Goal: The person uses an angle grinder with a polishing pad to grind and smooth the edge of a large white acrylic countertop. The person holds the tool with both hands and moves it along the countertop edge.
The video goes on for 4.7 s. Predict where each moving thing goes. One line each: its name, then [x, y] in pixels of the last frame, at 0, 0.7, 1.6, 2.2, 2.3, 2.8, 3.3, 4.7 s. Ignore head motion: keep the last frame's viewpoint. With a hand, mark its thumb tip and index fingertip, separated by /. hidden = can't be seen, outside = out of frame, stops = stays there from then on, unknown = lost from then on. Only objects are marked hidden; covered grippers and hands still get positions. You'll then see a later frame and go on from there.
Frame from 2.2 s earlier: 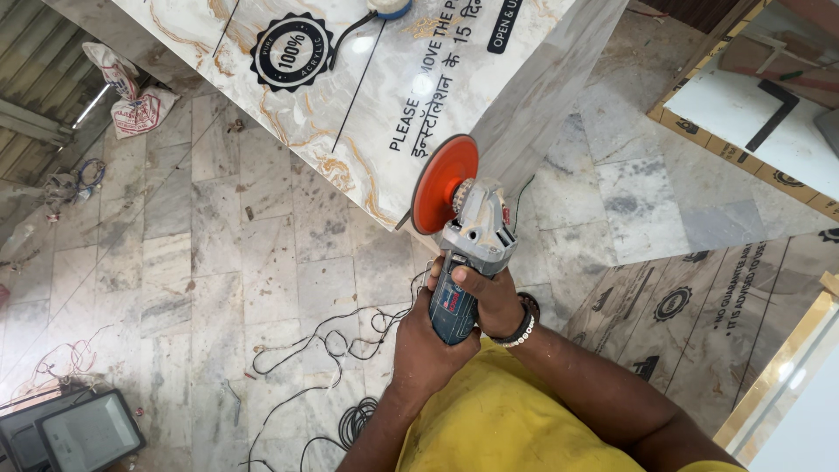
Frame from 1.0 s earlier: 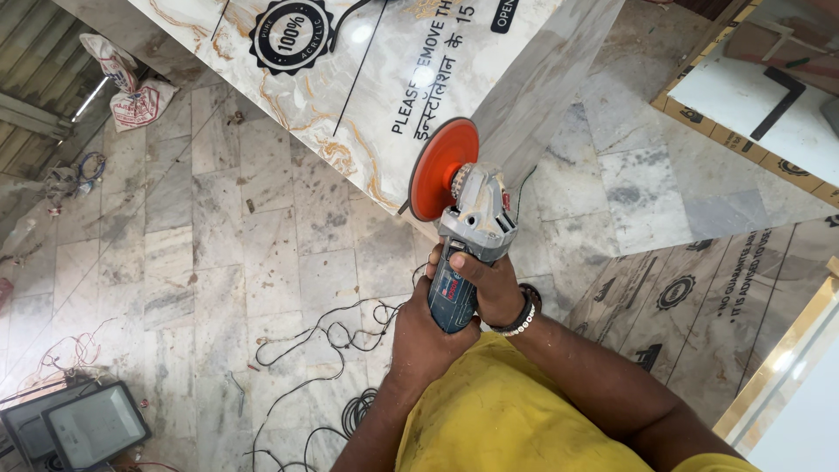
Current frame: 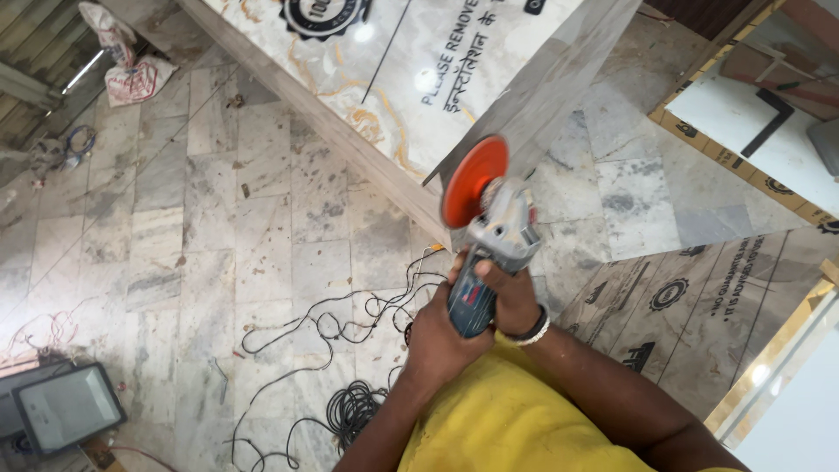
angle grinder with orange polishing pad: [490, 241] [496, 206] [462, 244] [480, 250] [495, 234] [498, 192] [480, 214] [466, 265]
left hand: [491, 329]/[460, 293] [498, 299]/[463, 262] [463, 327]/[438, 294] [477, 334]/[450, 298] [485, 321]/[459, 286] [494, 286]/[464, 252] [476, 303]/[449, 267] [465, 350]/[440, 312]
right hand: [481, 266]/[469, 249] [488, 224]/[474, 212] [449, 272]/[441, 251] [472, 274]/[460, 256] [484, 258]/[472, 241] [492, 213]/[476, 201] [471, 240]/[457, 224] [457, 295]/[447, 273]

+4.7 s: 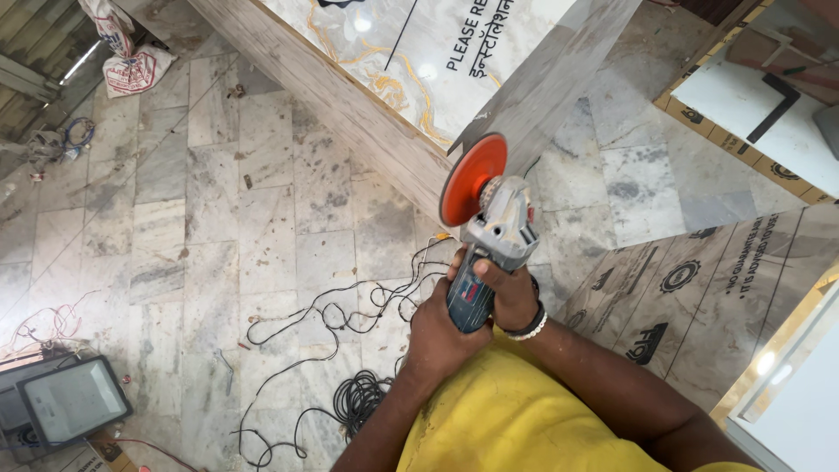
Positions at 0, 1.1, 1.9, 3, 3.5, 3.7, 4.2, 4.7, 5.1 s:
angle grinder with orange polishing pad: [488, 237] [470, 232] [480, 225] [506, 205] [512, 199] [513, 193] [522, 179] [502, 198] [485, 219]
left hand: [488, 323]/[460, 287] [472, 315]/[448, 281] [477, 310]/[452, 271] [494, 294]/[470, 262] [503, 288]/[477, 256] [506, 283]/[479, 250] [514, 273]/[485, 238] [498, 284]/[471, 252] [485, 301]/[460, 270]
right hand: [481, 265]/[468, 246] [459, 262]/[450, 242] [469, 252]/[460, 236] [497, 229]/[483, 216] [506, 220]/[490, 209] [505, 214]/[491, 203] [514, 201]/[499, 191] [493, 223]/[479, 209] [475, 247]/[465, 229]

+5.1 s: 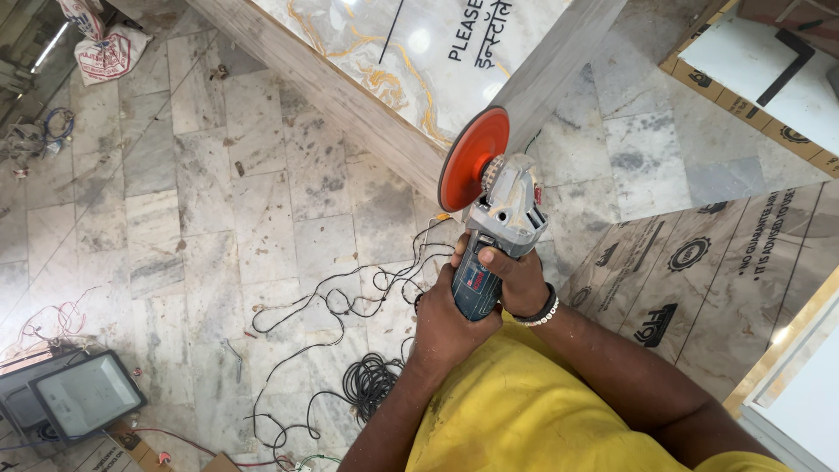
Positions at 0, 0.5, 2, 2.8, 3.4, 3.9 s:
angle grinder with orange polishing pad: [493, 220] [492, 242] [491, 226] [589, 255] [629, 230] [652, 190]
left hand: [496, 307]/[468, 273] [494, 324]/[467, 284] [495, 316]/[466, 263] [525, 286]/[493, 234] [515, 90]/[508, 86] outside
right hand: [484, 253]/[472, 231] [481, 274]/[472, 250] [478, 259]/[473, 234] [587, 266]/[568, 238] [626, 243]/[606, 217] [660, 196]/[638, 174]

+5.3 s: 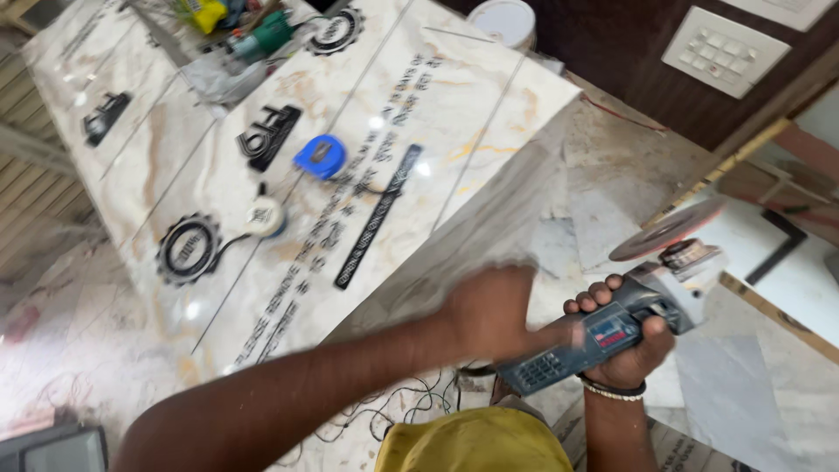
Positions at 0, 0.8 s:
angle grinder with orange polishing pad: [627, 311] [153, 186]
left hand: [575, 326]/[530, 276] [162, 266]/[120, 239]
right hand: [656, 321]/[611, 293] [292, 356]/[296, 309]

